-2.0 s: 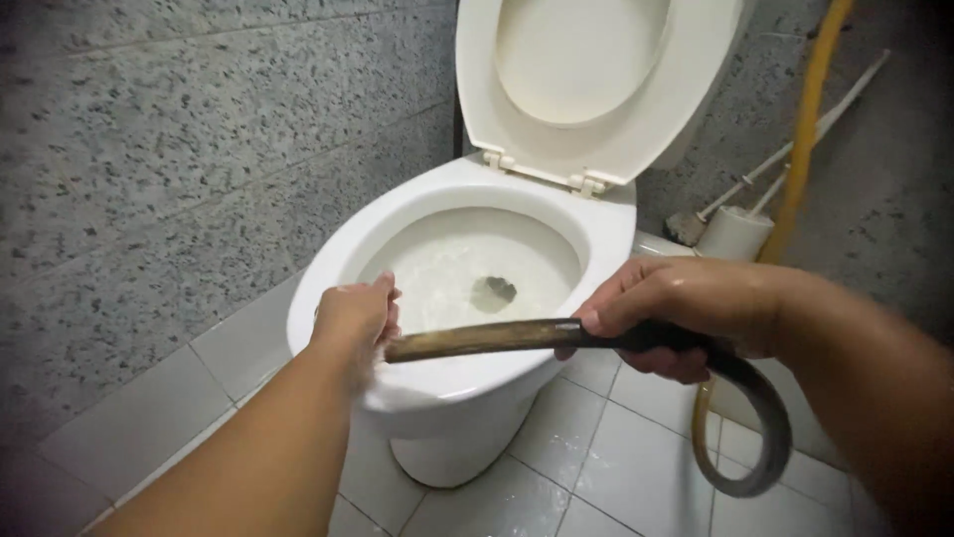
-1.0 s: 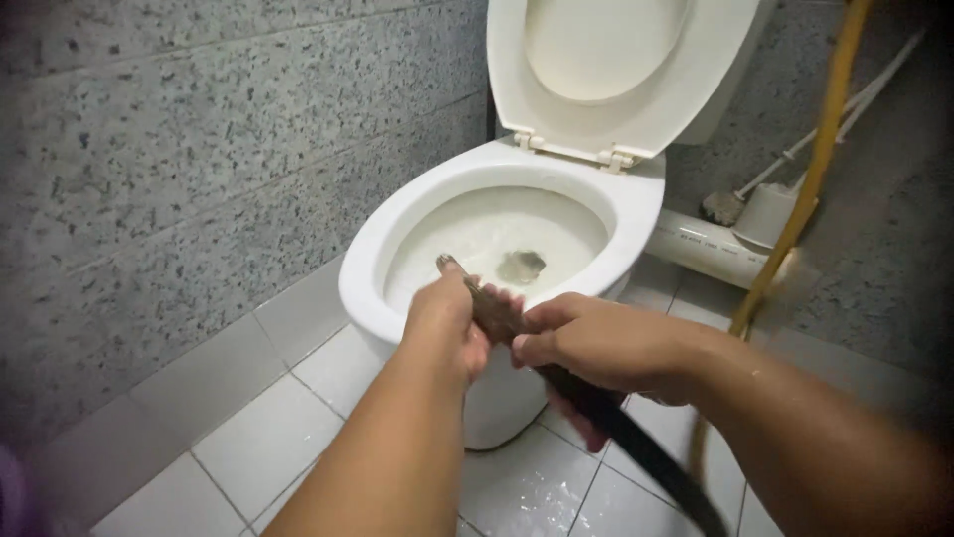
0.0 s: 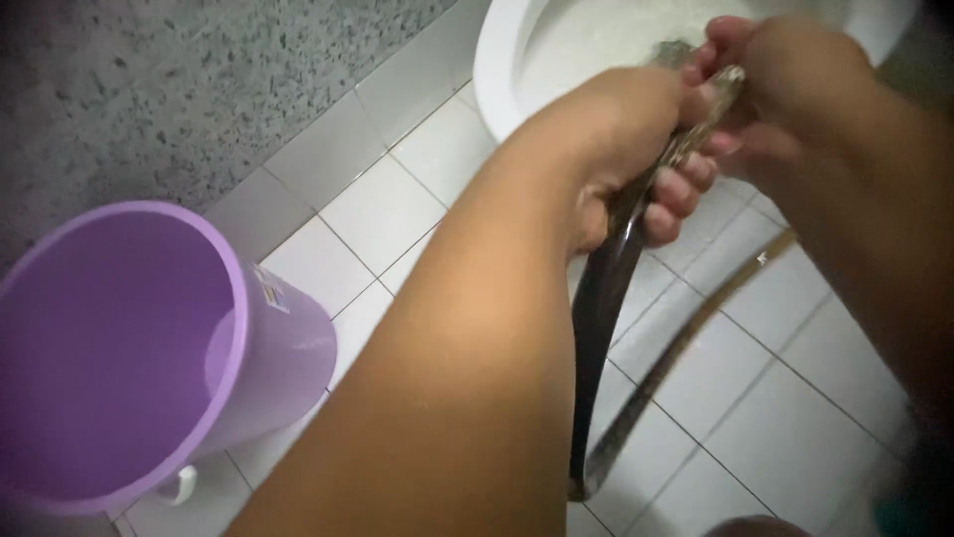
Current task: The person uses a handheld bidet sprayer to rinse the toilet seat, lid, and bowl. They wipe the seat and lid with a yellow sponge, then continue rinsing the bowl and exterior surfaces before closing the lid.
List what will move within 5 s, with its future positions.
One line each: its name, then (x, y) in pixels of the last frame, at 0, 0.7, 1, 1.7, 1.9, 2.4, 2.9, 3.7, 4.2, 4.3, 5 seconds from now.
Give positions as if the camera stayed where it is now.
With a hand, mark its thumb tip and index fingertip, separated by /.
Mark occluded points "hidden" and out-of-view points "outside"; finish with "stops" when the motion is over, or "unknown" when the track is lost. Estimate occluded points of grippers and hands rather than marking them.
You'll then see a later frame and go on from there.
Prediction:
yellow water hose with dark end: (593, 343) (540, 246) outside outside outside hidden outside outside outside outside (462, 93)
left hand: (713, 97)/(725, 143) outside outside unknown

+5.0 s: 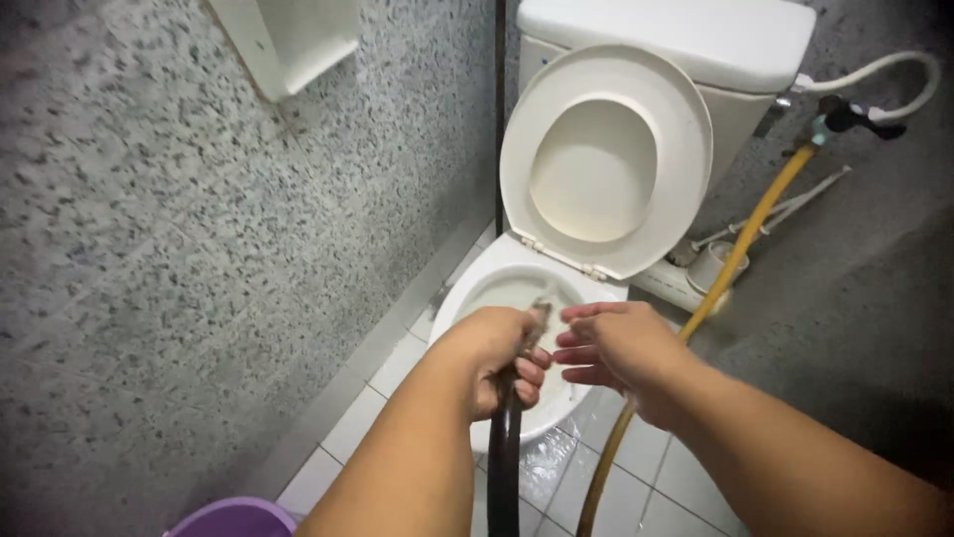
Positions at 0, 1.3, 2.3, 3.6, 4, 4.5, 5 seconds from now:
yellow water hose with dark end: (504, 477) (686, 221) (704, 236) (694, 497) outside (644, 377) (644, 377)
left hand: (529, 312)/(535, 342) (749, 170)/(750, 185) (761, 172)/(764, 184) (660, 337)/(651, 338) (690, 375)/(681, 393) (659, 370)/(655, 377) (621, 352)/(615, 355)
right hand: (575, 328)/(565, 320) (817, 160)/(880, 150) (824, 165)/(837, 180) (675, 418)/(670, 456) (768, 397)/(747, 427) (742, 400)/(753, 402) (708, 354)/(728, 359)

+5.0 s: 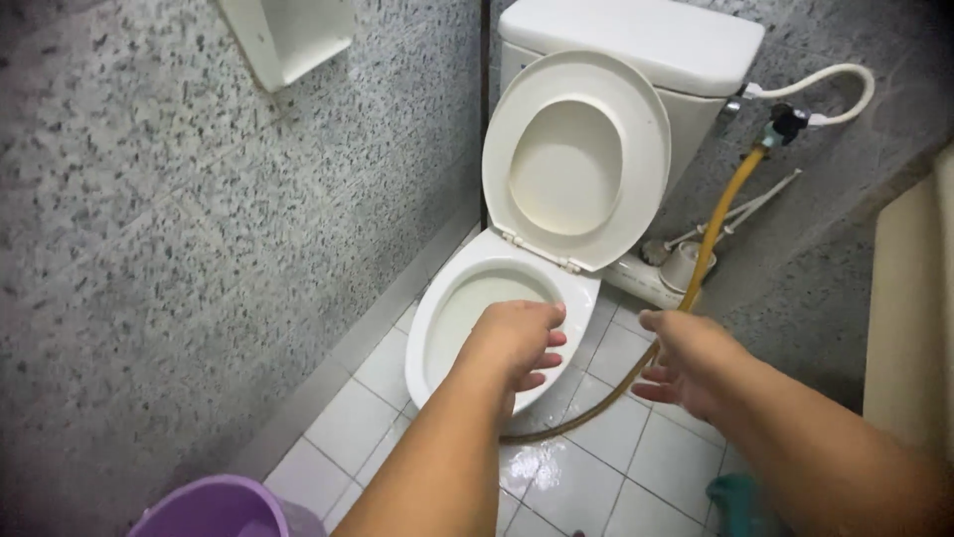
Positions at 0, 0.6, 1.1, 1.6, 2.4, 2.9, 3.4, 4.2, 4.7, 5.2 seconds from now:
left hand: (561, 311)/(561, 319) (640, 186)/(616, 190) (712, 132)/(690, 86) (710, 113)/(703, 68) stops
right hand: (645, 321)/(668, 332) (722, 193)/(716, 222) (751, 97)/(729, 133) (739, 83)/(703, 139) (738, 83)/(711, 131) stops

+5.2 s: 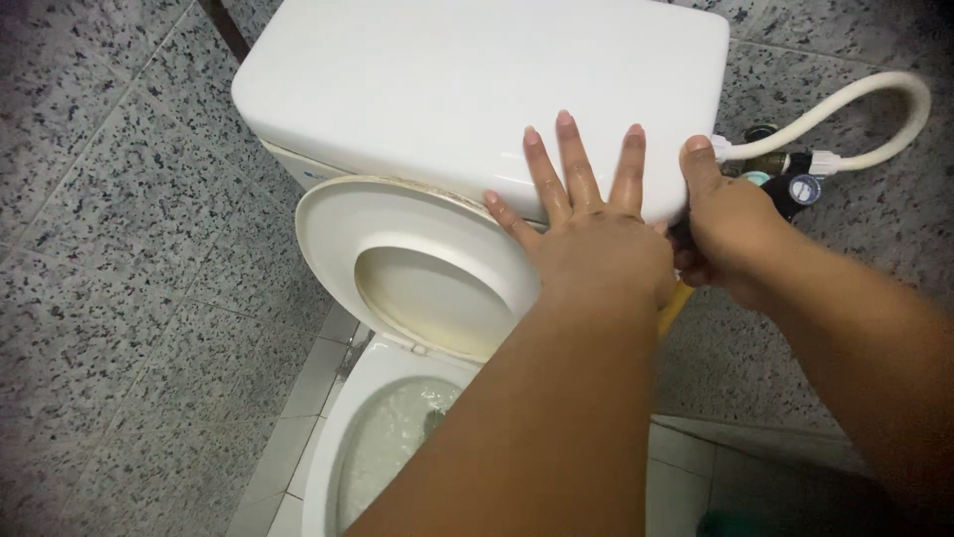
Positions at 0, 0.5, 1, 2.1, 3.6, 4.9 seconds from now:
left hand: (659, 219)/(634, 129) (662, 219)/(636, 129) (663, 228)/(639, 124) (652, 219)/(621, 128) outside unknown
right hand: (700, 140)/(659, 212) (699, 140)/(655, 208) (705, 138)/(661, 212) (677, 163)/(666, 208) outside unknown

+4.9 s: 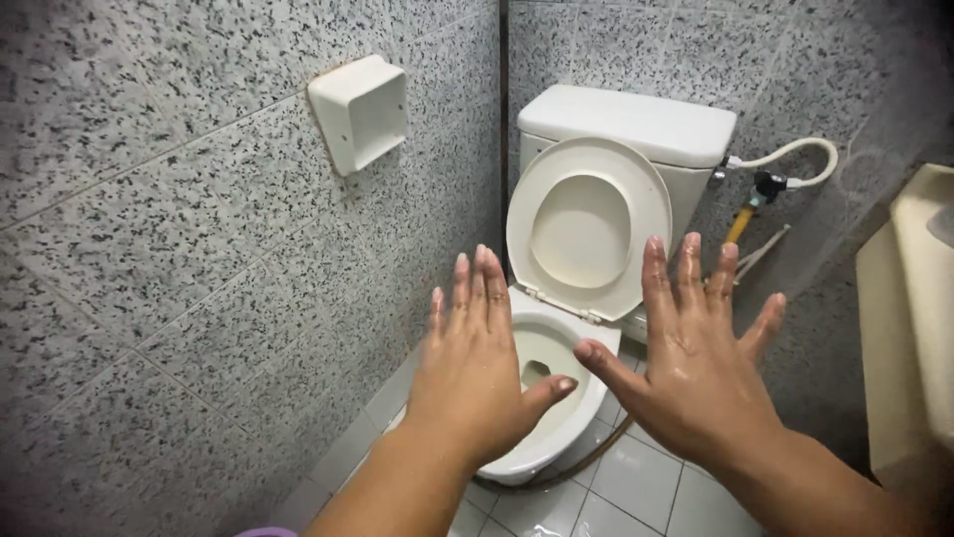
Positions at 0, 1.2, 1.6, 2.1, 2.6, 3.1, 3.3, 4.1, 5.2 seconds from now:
white toilet seat and lid: (586, 228) (586, 228) (586, 228) (586, 228) (590, 224) (551, 267) (528, 308) (533, 376) (586, 344)
left hand: (570, 391)/(475, 256) (509, 388)/(472, 297) (571, 296)/(542, 261) (594, 190)/(581, 206) (571, 202)/(572, 216) (525, 202)/(526, 233) (508, 278)/(490, 307) (498, 393)/(463, 412) (608, 311)/(544, 215)
right hand: (579, 348)/(654, 238) (586, 355)/(640, 254) (650, 291)/(709, 206) (661, 214)/(705, 169) (638, 210)/(660, 185) (600, 280)/(602, 261) (587, 305)/(589, 283) (584, 337)/(590, 290) (669, 268)/(728, 183)

